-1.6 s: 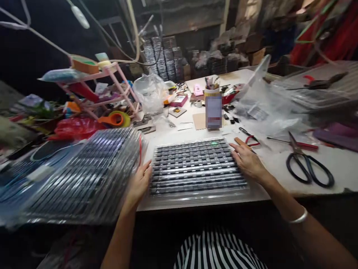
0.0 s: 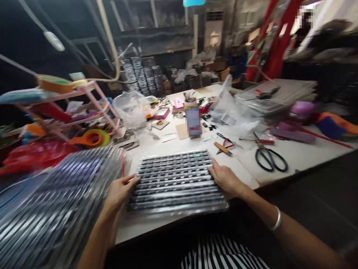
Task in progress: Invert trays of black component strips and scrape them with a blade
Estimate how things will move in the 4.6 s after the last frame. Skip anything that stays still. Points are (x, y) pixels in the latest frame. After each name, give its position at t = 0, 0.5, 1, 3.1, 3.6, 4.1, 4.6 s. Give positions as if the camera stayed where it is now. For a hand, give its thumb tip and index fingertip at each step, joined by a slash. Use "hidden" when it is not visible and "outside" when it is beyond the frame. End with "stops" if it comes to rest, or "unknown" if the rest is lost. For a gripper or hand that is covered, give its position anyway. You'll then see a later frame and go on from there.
clear tray of black component strips: (176, 182) (227, 207) (298, 245) hidden hidden hidden hidden
clear ribbed plastic tray cover: (176, 180) (227, 206) (298, 244) hidden hidden hidden hidden
clear tray of black component strips: (62, 202) hidden hidden (54, 207) (43, 232) (50, 241) (139, 185)
clear ribbed plastic tray cover: hidden hidden hidden (47, 209) (33, 235) (40, 244) hidden
right hand: (210, 167)/(212, 159) (307, 226)/(286, 204) outside/(321, 229) (209, 162)/(203, 159) (135, 165)/(118, 162) (122, 172)/(107, 170) (193, 150)/(191, 154)

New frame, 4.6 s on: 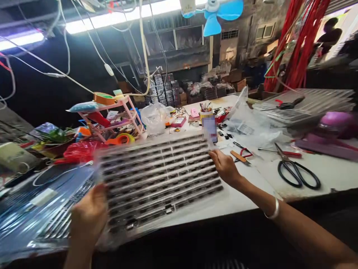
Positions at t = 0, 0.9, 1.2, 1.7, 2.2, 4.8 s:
clear tray of black component strips: (159, 182) (198, 187) (198, 187) (201, 186) (199, 187) (195, 186)
clear ribbed plastic tray: (159, 182) (197, 185) (197, 185) (201, 179) (223, 158) (279, 150)
left hand: (115, 184)/(119, 191) (153, 200)/(153, 192) (153, 204)/(154, 193) (145, 203)/(150, 194) (163, 219)/(167, 214) (214, 219)/(217, 205)
right hand: (210, 154)/(208, 158) (228, 175)/(228, 171) (228, 175)/(227, 169) (230, 170)/(228, 158) (256, 167)/(249, 167) (311, 188)/(304, 173)

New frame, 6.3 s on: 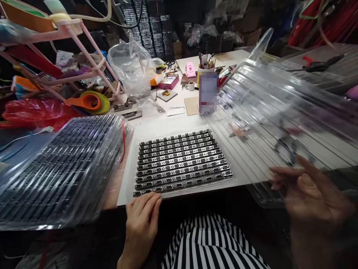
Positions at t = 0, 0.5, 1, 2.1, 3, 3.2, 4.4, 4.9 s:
clear tray of black component strips: (180, 162) (180, 162) (186, 162) (174, 164) (179, 183) (170, 139) (179, 159) (182, 159)
clear ribbed plastic tray: (282, 131) (209, 160) (188, 162) (175, 163) (179, 182) (170, 139) hidden hidden
clear ribbed plastic tray cover: hidden hidden hidden hidden hidden (170, 141) (179, 158) (131, 163)
left hand: (158, 203)/(162, 197) (99, 204)/(107, 190) (127, 182)/(129, 171) (140, 178)/(135, 162) unknown
right hand: (297, 175)/(297, 156) (256, 149)/(253, 132) (219, 139)/(220, 132) (220, 144)/(210, 142) (236, 170)/(226, 158) (234, 128)/(230, 133) (219, 154)/(211, 145) (230, 145)/(222, 138)

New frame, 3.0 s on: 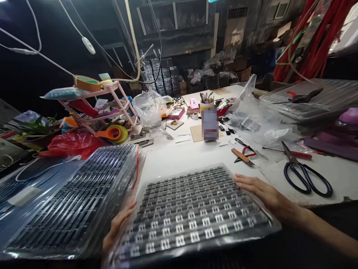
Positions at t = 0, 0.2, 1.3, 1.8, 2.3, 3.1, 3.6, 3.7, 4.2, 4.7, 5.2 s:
clear tray of black component strips: (189, 211) (180, 165) (188, 185) stops
clear ribbed plastic tray: (189, 210) (180, 165) hidden hidden hidden hidden hidden hidden hidden hidden hidden
clear ribbed plastic tray cover: hidden (179, 166) (187, 185) (143, 190) (79, 198) stops
right hand: (246, 197)/(234, 184) (235, 154)/(233, 159) (226, 180)/(218, 170) (235, 170)/(227, 163) (229, 178)/(223, 170) (231, 182)/(227, 172) (231, 180)/(231, 172) (233, 177)/(232, 171) (233, 178)/(231, 172) (234, 180)/(232, 172) (211, 210)/(206, 182)

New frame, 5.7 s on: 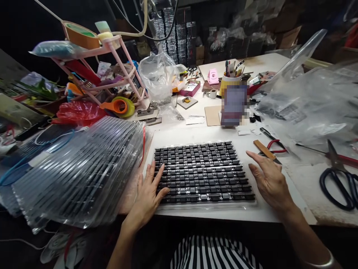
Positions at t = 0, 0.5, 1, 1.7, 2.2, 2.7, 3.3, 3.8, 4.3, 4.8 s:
scraper blade with brown handle: (266, 152) (266, 152) (266, 152) (274, 149) (287, 166) (289, 166) (236, 140) (233, 143) stops
left hand: (168, 187)/(164, 166) (161, 161)/(155, 147) (161, 160)/(156, 145) (193, 195)/(186, 169) (215, 203)/(208, 173) (217, 195)/(215, 171) (240, 179)/(231, 162) stops
right hand: (250, 168)/(246, 154) (253, 167)/(245, 158) (262, 165)/(253, 157) (275, 156)/(272, 152) (277, 168)/(275, 160) (285, 166)/(277, 153) (236, 142)/(234, 125) (234, 148)/(231, 128) stops

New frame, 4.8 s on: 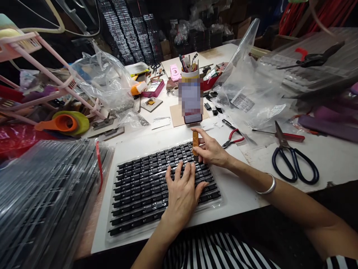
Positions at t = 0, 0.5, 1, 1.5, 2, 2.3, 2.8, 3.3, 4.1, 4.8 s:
scraper blade with brown handle: (195, 143) (196, 141) (209, 129) (209, 130) (235, 166) (229, 171) stops
left hand: (204, 180)/(196, 164) (204, 180)/(195, 164) (190, 201)/(179, 174) (162, 220)/(144, 193) (124, 235)/(95, 217) (126, 236)/(98, 220) (126, 238)/(97, 223) (124, 234)/(99, 217) (124, 236)/(96, 216) (123, 239)/(88, 225)
right hand: (194, 149)/(190, 130) (194, 144)/(194, 126) (205, 132)/(208, 114) (205, 132)/(209, 115) (225, 168)/(238, 145) (220, 171)/(234, 151) (219, 172)/(232, 153) stops

